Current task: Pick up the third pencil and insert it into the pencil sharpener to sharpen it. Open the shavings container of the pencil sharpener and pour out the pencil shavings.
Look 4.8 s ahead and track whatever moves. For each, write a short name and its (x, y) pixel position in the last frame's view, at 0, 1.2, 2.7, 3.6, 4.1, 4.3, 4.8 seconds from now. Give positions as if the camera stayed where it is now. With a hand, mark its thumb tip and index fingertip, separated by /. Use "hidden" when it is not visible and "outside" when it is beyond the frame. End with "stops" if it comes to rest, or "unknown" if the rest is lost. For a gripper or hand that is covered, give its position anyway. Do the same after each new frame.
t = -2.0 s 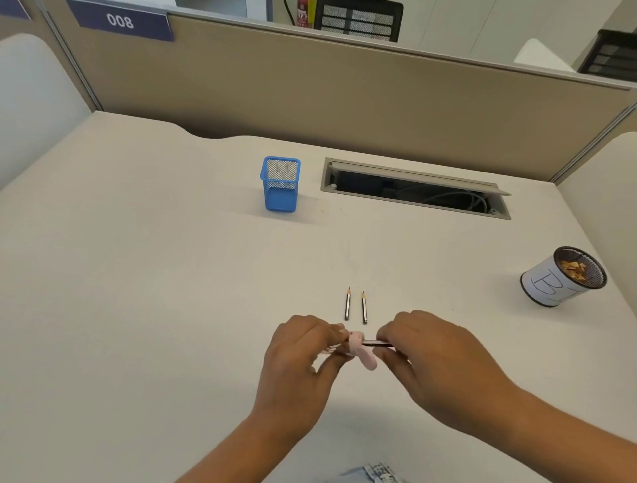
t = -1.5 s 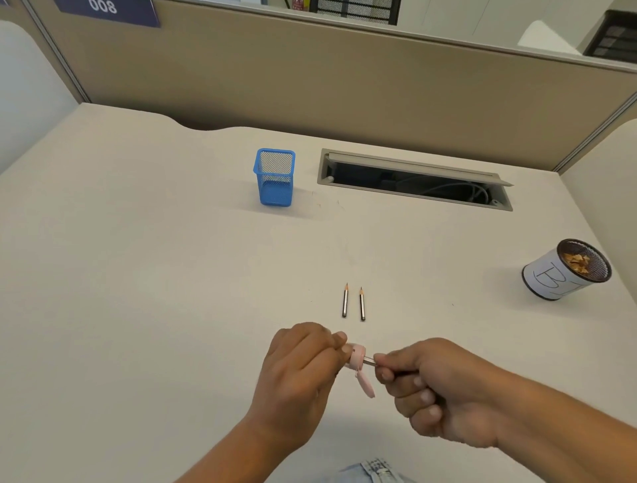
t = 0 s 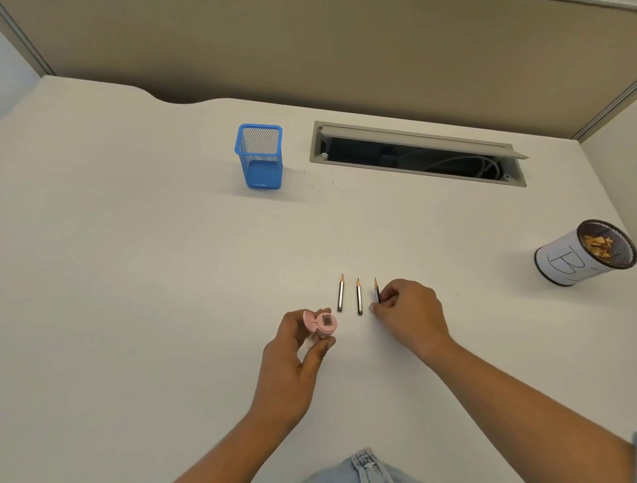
pink sharpener cap: (325, 323) (339, 333) (457, 346) (460, 341) (398, 334) (399, 330) (417, 332)
clear shavings container: (318, 336) (320, 340) (436, 354) (435, 347) (370, 337) (368, 335) (382, 341)
left hand: (329, 337)/(324, 321) (341, 338)/(338, 321) (452, 355)/(466, 331) (447, 350)/(460, 332) (394, 343)/(406, 321) (395, 341)/(408, 318) (412, 347)/(424, 325)
right hand: (374, 305)/(379, 304) (334, 328)/(333, 329) (485, 339)/(461, 325) (463, 354)/(440, 320) (397, 336)/(379, 320) (396, 336)/(382, 320) (423, 352)/(410, 316)

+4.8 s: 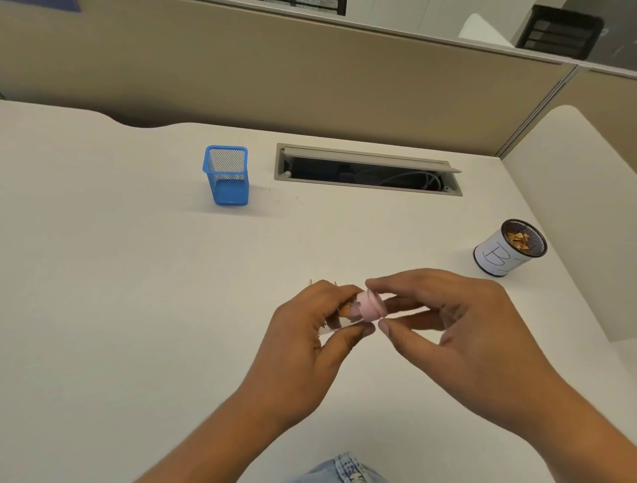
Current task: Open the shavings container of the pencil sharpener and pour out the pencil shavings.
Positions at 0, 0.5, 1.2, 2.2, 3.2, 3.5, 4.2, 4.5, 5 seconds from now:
pink sharpener cap: (371, 305) (391, 320) (372, 333) (388, 338) (379, 318) (403, 299) (481, 277) (453, 293) (448, 298)
clear shavings container: (344, 316) (364, 326) (353, 337) hidden (356, 328) (358, 311) (416, 288) (417, 284) (491, 231)
left hand: (369, 318)/(377, 300) (384, 330)/(393, 313) (373, 344)/(371, 332) (383, 343)/(364, 371) (381, 328)/(372, 332) (376, 319)/(371, 298) (424, 299)/(424, 272) (422, 293)/(423, 274) (492, 238)/(491, 218)
right hand: (377, 320)/(364, 290) (394, 334)/(381, 308) (360, 349)/(357, 311) (360, 316)/(400, 345) (365, 333)/(358, 310) (395, 317)/(388, 284) (469, 286)/(472, 262) (448, 292)/(450, 285) (445, 300)/(444, 291)

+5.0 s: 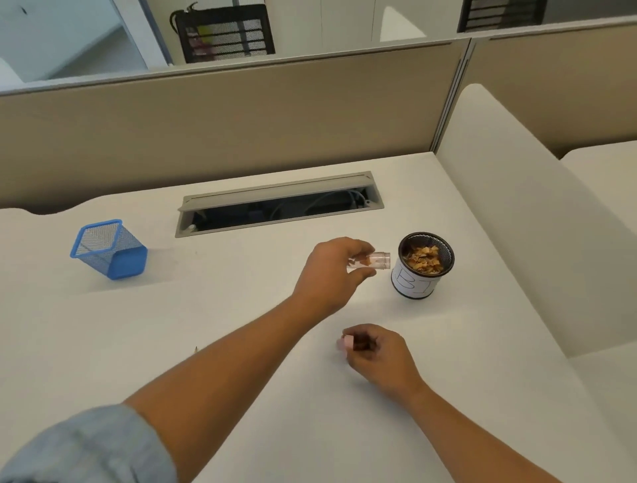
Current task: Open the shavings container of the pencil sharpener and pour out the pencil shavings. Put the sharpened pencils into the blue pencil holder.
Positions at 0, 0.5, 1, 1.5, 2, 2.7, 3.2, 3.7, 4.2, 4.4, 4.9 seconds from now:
pink sharpener cap: (346, 343) (352, 342) (349, 343) (269, 393) outside outside outside outside outside outside outside
clear shavings container: (370, 261) (427, 246) (406, 241) (189, 401) outside outside outside outside outside outside outside
left hand: (370, 269)/(369, 245) (425, 244)/(435, 235) (406, 244)/(410, 227) (219, 401)/(212, 378) outside outside/(15, 460) outside/(35, 472) outside outside outside outside
right hand: (342, 346)/(342, 335) (347, 342)/(346, 337) (345, 341)/(347, 336) (284, 384)/(287, 370) outside/(68, 472) outside/(59, 450) outside/(28, 464) outside/(26, 479) outside outside outside

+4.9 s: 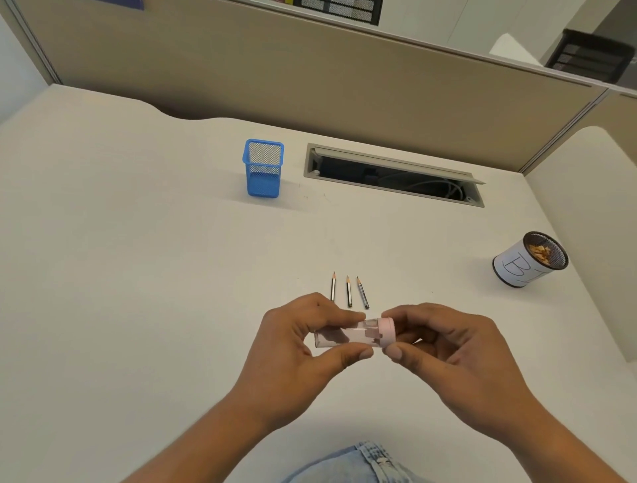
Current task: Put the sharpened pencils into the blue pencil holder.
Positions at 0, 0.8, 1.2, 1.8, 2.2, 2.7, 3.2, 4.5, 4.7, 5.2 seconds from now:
pink sharpener cap: (386, 332) (381, 327) (367, 325) (366, 313) stops
clear shavings container: (347, 334) (353, 327) (345, 324) (345, 315) stops
short striped pencil: (362, 293) (362, 293) (362, 293) (362, 293) (362, 293) (360, 284) (359, 266) (274, 155) (272, 158) (273, 179)
short striped pencil: (332, 288) (332, 288) (332, 288) (332, 288) (332, 288) (335, 280) (337, 259) (271, 182) (262, 173) (262, 173)
left hand: (369, 347)/(365, 317) (362, 337)/(359, 309) (343, 328)/(344, 298) (343, 331)/(340, 301) (336, 289)/(331, 286) (331, 284)/(330, 284) (339, 265)/(333, 266) (263, 159)/(254, 153) (254, 152)/(246, 147) (245, 170)/(241, 172)
right hand: (390, 350)/(380, 323) (374, 337)/(369, 316) (363, 326)/(359, 316) (363, 333)/(367, 309) (379, 298)/(379, 289) (364, 290)/(367, 282) (359, 276)/(355, 270) (281, 142)/(277, 143) (277, 145)/(274, 145) (284, 149)/(278, 151)

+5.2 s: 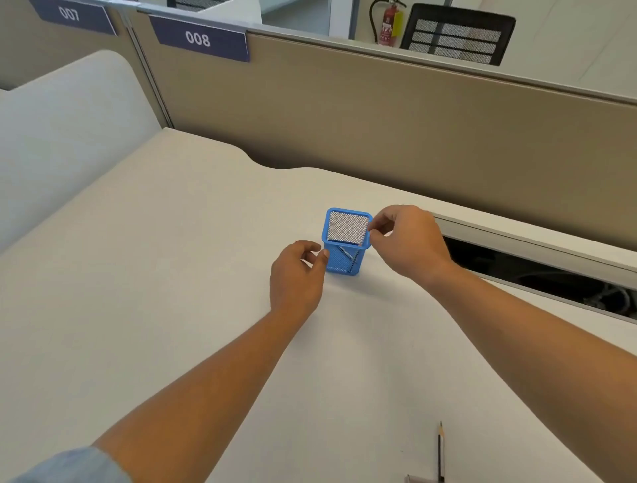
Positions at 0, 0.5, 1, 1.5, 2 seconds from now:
short striped pencil: (441, 452) (441, 452) (443, 443) (373, 271) (387, 263)
left hand: (324, 248)/(318, 248) (350, 366)/(341, 354) stops
right hand: (376, 230)/(368, 231) (435, 397)/(442, 404) (436, 415)/(433, 408) (396, 242)/(393, 241) (388, 271)/(390, 253)

